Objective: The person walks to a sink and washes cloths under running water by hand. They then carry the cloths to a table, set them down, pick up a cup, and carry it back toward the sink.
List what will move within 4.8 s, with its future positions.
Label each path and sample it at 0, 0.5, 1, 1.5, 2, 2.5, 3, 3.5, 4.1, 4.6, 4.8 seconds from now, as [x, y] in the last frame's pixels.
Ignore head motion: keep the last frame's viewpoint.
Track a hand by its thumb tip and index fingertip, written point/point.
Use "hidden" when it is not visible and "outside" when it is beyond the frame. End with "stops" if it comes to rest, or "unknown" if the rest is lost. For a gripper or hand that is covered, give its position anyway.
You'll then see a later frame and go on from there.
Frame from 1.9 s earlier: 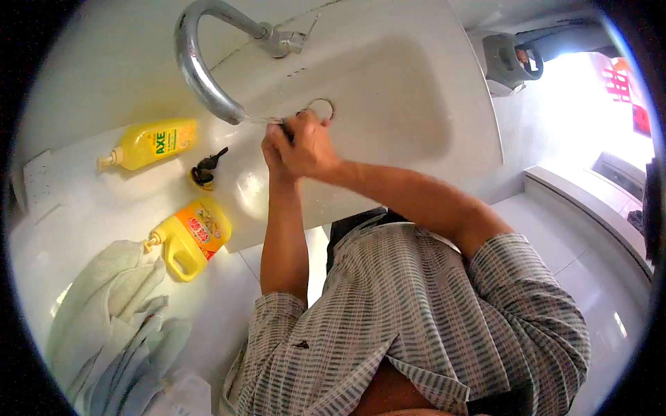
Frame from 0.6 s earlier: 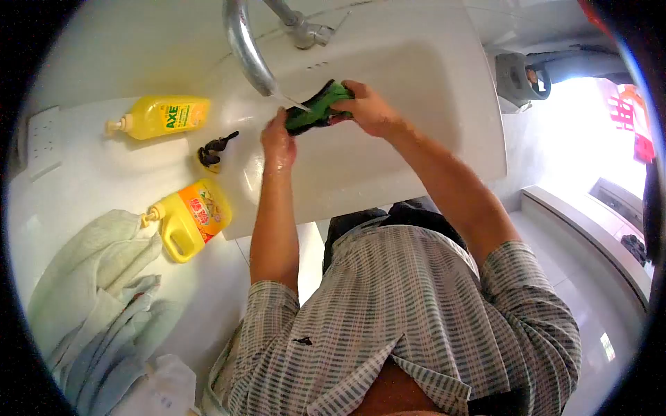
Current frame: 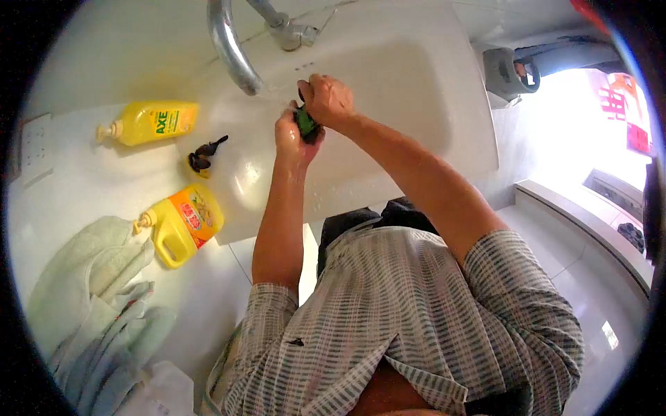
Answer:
green and grey cloth: [306, 120] [307, 120] [301, 111] [314, 128] [309, 117] [314, 106] [403, 122] [392, 64] [293, 100] [279, 120] [284, 107]
left hand: [293, 103]/[305, 94] [290, 103]/[307, 107] [286, 116]/[301, 116] [296, 97]/[314, 93] [288, 96]/[296, 93] [309, 101]/[312, 94] [295, 126]/[300, 131] [312, 125]/[318, 130] [268, 105]/[287, 102] [259, 106]/[283, 103] [269, 106]/[287, 104]
right hand: [301, 91]/[309, 90] [304, 83]/[314, 84] [290, 77]/[293, 79] [291, 99]/[303, 102] [309, 73]/[315, 82] [316, 83]/[297, 98] [388, 115]/[394, 123] [378, 56]/[388, 66] [290, 116]/[295, 112] [273, 120]/[278, 116] [274, 126]/[282, 119]

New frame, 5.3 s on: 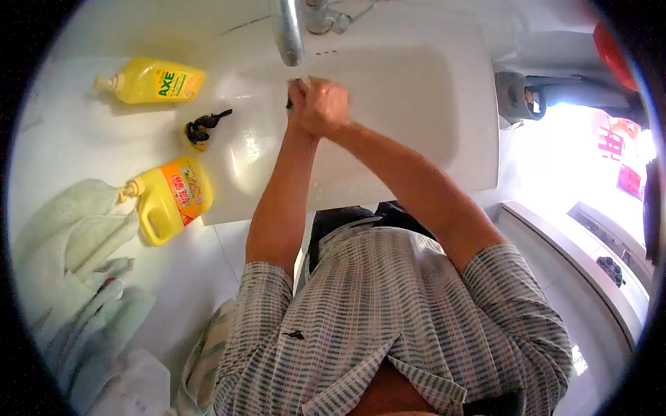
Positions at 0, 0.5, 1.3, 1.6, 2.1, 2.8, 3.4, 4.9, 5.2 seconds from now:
green and grey cloth: [293, 101] [323, 101] [338, 83] [331, 92] [271, 97] [308, 92] [296, 100] [337, 103] [319, 129]
yellow and grey cloth: [200, 131] [200, 131] [200, 131] [200, 131] [210, 129] [247, 146] [324, 98] hidden hidden
left hand: [294, 84]/[313, 79] [294, 87]/[295, 87] [342, 91]/[335, 92] [254, 108]/[232, 96] [208, 128]/[202, 128] [227, 149]/[234, 139] [272, 85]/[305, 74] [340, 93]/[332, 88] [303, 89]/[344, 92]
right hand: [297, 85]/[309, 86] [332, 68]/[324, 74] [346, 76]/[323, 87] [336, 67]/[310, 69] [252, 84]/[252, 88] [298, 73]/[287, 78] [319, 72]/[312, 70] [354, 95]/[345, 109] [324, 133]/[322, 114]

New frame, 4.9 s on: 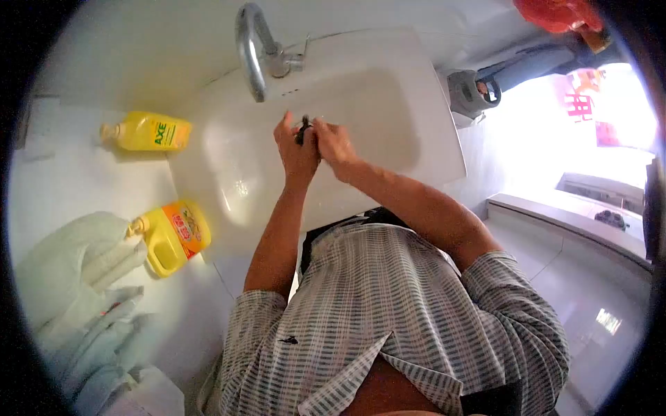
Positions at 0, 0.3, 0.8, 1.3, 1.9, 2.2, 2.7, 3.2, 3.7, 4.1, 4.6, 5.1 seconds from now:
green and grey cloth: [303, 131] [290, 153] [284, 143] [324, 127] [306, 137] [301, 144] [315, 134] [537, 164] [571, 165] [585, 162] [600, 150] [598, 116]
yellow and grey cloth: hidden hidden hidden hidden hidden hidden hidden hidden [577, 154] [589, 141] [587, 114] [584, 97]
left hand: [303, 122]/[298, 120] [272, 122]/[305, 120] [272, 114]/[279, 126] [312, 123]/[322, 134] [302, 125]/[318, 123] [303, 140]/[296, 151] [325, 125]/[312, 130] [540, 150]/[539, 153] [573, 149]/[572, 149] [584, 138]/[583, 137] [583, 110]/[582, 110] [582, 93]/[579, 92]
right hand: [316, 122]/[311, 136] [295, 156]/[291, 140] [304, 173]/[301, 139] [325, 131]/[324, 123] [312, 162]/[315, 128] [343, 172]/[351, 159] [450, 181]/[451, 164] [536, 175]/[541, 157] [573, 169]/[571, 162] [587, 173]/[585, 171] [604, 151]/[603, 149] [603, 122]/[601, 116]

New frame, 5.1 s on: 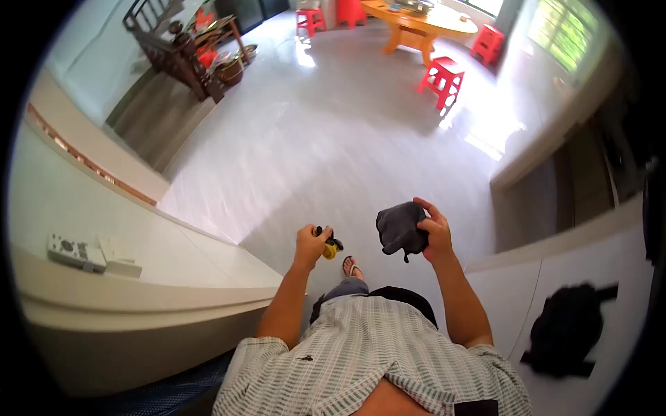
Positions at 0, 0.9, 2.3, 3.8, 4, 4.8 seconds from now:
green and grey cloth: [401, 229] [314, 80] [148, 121] [64, 234] [58, 244] [57, 300]
yellow and grey cloth: [329, 245] [274, 126] [140, 138] [67, 233] [61, 245] [54, 293]
left hand: [330, 227]/[321, 238] [261, 126]/[265, 126] [129, 142]/[134, 149] [60, 218]/[56, 227] [57, 229]/[52, 238] [57, 304]/[56, 300]
right hand: [421, 224]/[416, 197] [326, 79]/[308, 64] [145, 117]/[141, 127] [65, 231]/[67, 239] [58, 242]/[60, 249] [56, 295]/[55, 298]

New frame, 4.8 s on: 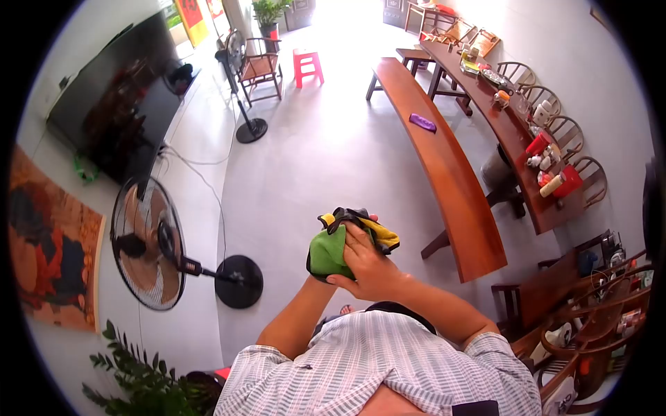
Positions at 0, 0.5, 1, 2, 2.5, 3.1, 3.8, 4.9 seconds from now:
green and grey cloth: [332, 250] [350, 130] [364, 71] [355, 31] [349, 23] [335, 16] [334, 25] [329, 12]
yellow and grey cloth: [377, 233] [374, 105] [355, 65] [357, 24] [341, 21] [327, 19] [327, 22] [323, 13]
left hand: [333, 222]/[362, 213] [332, 119]/[346, 112] [374, 75]/[360, 67] [351, 20]/[349, 17] [335, 3]/[346, 2] [335, 20]/[335, 20] [337, 25]/[338, 23] [318, 13]/[325, 13]
right hand: [332, 277]/[340, 243] [393, 97]/[353, 96] [361, 78]/[351, 77] [354, 33]/[343, 34] [347, 18]/[339, 17] [336, 15]/[332, 13] [329, 22]/[331, 25] [323, 15]/[322, 14]

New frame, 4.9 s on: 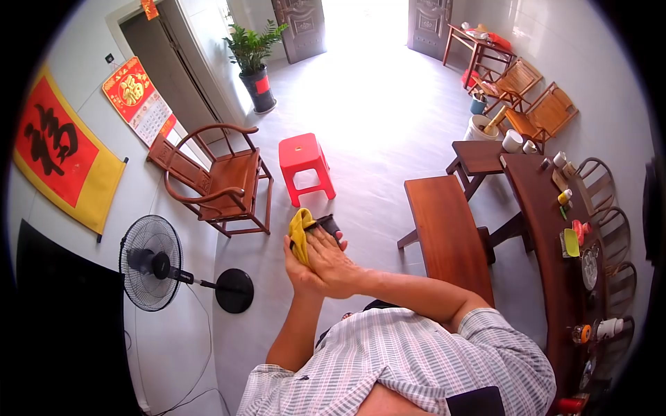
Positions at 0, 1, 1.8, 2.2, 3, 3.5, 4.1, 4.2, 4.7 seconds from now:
green and grey cloth: [325, 227] [305, 229] [344, 253] [364, 203] [329, 306] [366, 252] [353, 212] [347, 182] [329, 135]
yellow and grey cloth: [302, 234] [282, 234] [348, 267] [388, 225] [322, 292] [375, 249] [344, 216] [341, 194] hidden
left hand: [286, 237]/[312, 221] [268, 228]/[287, 208] [333, 203]/[357, 199] [322, 244]/[345, 222] [372, 287]/[375, 270] [343, 249]/[339, 239] [353, 198]/[353, 201] [352, 179]/[348, 180] [325, 139]/[325, 131]
right hand: [302, 279]/[301, 240] [347, 251]/[330, 220] [358, 232]/[335, 235] [404, 186]/[375, 186] [318, 288]/[322, 279] [363, 245]/[373, 237] [359, 247]/[359, 237] [345, 228]/[343, 221] [316, 174]/[308, 168]

